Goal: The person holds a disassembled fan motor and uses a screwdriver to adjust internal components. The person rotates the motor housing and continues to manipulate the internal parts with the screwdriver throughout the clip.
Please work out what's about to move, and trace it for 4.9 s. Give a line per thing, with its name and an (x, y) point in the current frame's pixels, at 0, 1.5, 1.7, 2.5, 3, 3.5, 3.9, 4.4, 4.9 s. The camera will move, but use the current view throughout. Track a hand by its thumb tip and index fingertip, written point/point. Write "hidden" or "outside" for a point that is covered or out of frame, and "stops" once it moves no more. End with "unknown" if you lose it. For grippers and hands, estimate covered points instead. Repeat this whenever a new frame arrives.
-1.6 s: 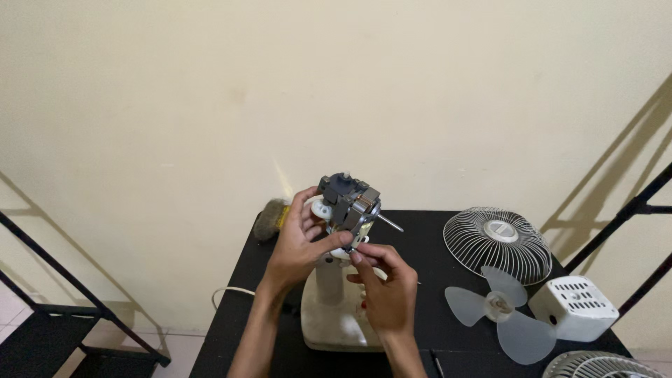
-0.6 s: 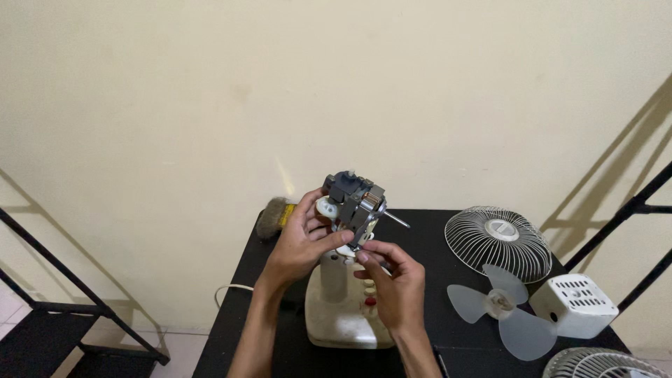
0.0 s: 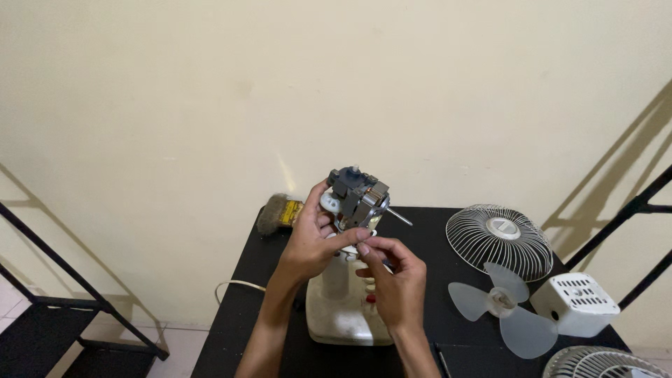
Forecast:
left hand: (364, 231)/(339, 179) (325, 199)/(336, 190) (332, 204)/(332, 189) (356, 220)/(336, 181) (366, 220)/(340, 180) (334, 197)/(330, 179) (334, 199)/(334, 188) (332, 198)/(338, 189) (329, 196)/(339, 190)

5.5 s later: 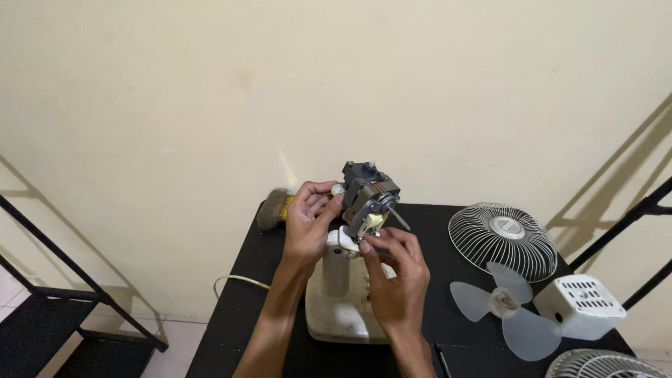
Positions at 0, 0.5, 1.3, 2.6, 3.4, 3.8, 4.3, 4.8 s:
red and black screwdriver: (444, 364) (444, 364) (444, 364) (444, 364) (444, 364) (444, 364) outside (491, 261)
left hand: (341, 197)/(336, 188) (344, 197)/(339, 180) (360, 216)/(341, 173) (363, 231)/(336, 180) (312, 261)/(296, 241) (348, 304)/(332, 280) (343, 303)/(328, 281) (348, 255)/(310, 218)
right hand: (364, 244)/(366, 231) (365, 247)/(368, 234) (359, 243)/(366, 230) (361, 245)/(368, 236) (380, 288)/(398, 298) outside outside (538, 293)/(528, 271)

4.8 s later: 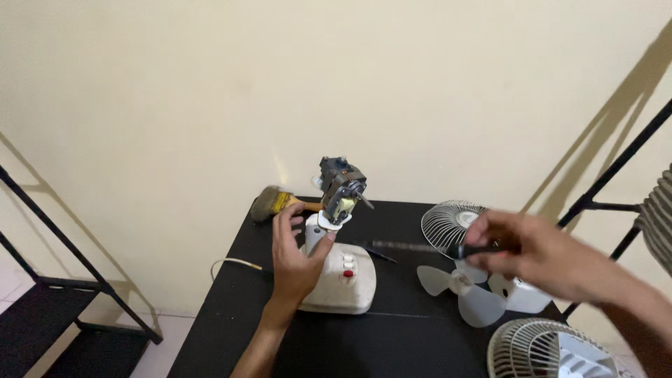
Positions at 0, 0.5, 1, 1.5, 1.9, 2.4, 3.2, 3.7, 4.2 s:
red and black screwdriver: (458, 251) (424, 195) (403, 176) (402, 174) (401, 172) (397, 168) (392, 164) (389, 162) (395, 166)
left hand: (331, 234)/(301, 203) (343, 223)/(314, 185) (339, 221)/(316, 188) (339, 220)/(319, 191) (339, 221)/(319, 192) (339, 227)/(318, 192) stops
right hand: (476, 261)/(472, 246) (443, 192)/(439, 183) (407, 165)/(418, 157) (400, 164)/(410, 156) (399, 162)/(405, 154) (401, 156)/(411, 135) (396, 134)/(413, 130) (394, 126)/(403, 122) (402, 142)/(415, 130)

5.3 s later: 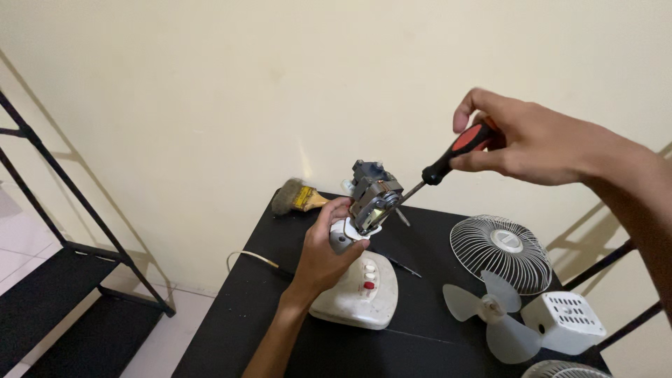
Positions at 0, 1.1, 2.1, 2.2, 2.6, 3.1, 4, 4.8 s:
red and black screwdriver: (434, 174) (432, 172) (443, 185) (443, 186) (440, 183) (442, 184) (443, 186) (439, 182)
left hand: (368, 243)/(350, 201) (369, 242)/(355, 229) (371, 241)/(354, 226) (369, 240)/(349, 220) (371, 242)/(349, 208) (371, 243)/(350, 203) stops
right hand: (447, 161)/(463, 140) (448, 152)/(466, 147) (461, 177)/(485, 153) (470, 180)/(492, 161) (453, 171)/(486, 164) (453, 169)/(491, 170) (459, 188)/(479, 158) (458, 182)/(470, 161)

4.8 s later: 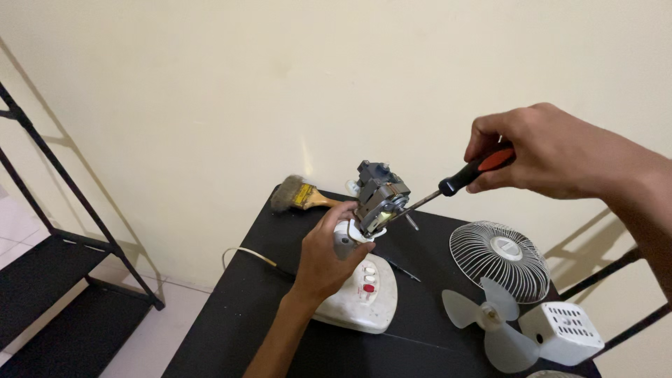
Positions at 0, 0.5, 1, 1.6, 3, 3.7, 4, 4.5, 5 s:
left hand: (374, 244)/(355, 203) (374, 244)/(355, 202) (372, 244)/(355, 202) (374, 244)/(355, 200) (348, 186)/(361, 184) (352, 189)/(359, 182) (351, 191)/(356, 194) (354, 198)/(359, 207) (352, 194)/(356, 219)
right hand: (470, 188)/(483, 167) (467, 198)/(487, 174) (457, 197)/(489, 191) (460, 196)/(478, 191) (460, 205)/(490, 199) (449, 198)/(472, 189) (458, 204)/(470, 186) (451, 204)/(466, 196) (459, 205)/(465, 190)

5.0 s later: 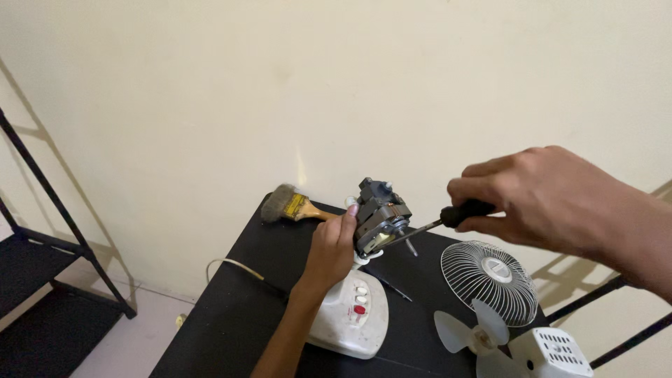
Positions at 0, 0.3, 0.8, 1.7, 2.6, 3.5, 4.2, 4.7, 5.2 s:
red and black screwdriver: (450, 217) (456, 224) (457, 226) (452, 223) (455, 221) (450, 217) (450, 211) (443, 205) (452, 216)
left hand: (351, 210)/(353, 236) (355, 214)/(357, 225) (352, 216)/(355, 229) (351, 215)/(358, 221) (352, 225)/(353, 204) (352, 216)/(354, 220) (349, 210)/(354, 225) (350, 207)/(355, 227) (355, 209)/(354, 220)
right hand: (465, 232)/(470, 215) (464, 236)/(468, 228) (463, 244)/(476, 216) (463, 236)/(473, 225) (494, 229)/(463, 215) (473, 231)/(479, 210) (451, 223)/(462, 211) (447, 219)/(486, 209) (491, 185)/(478, 198)

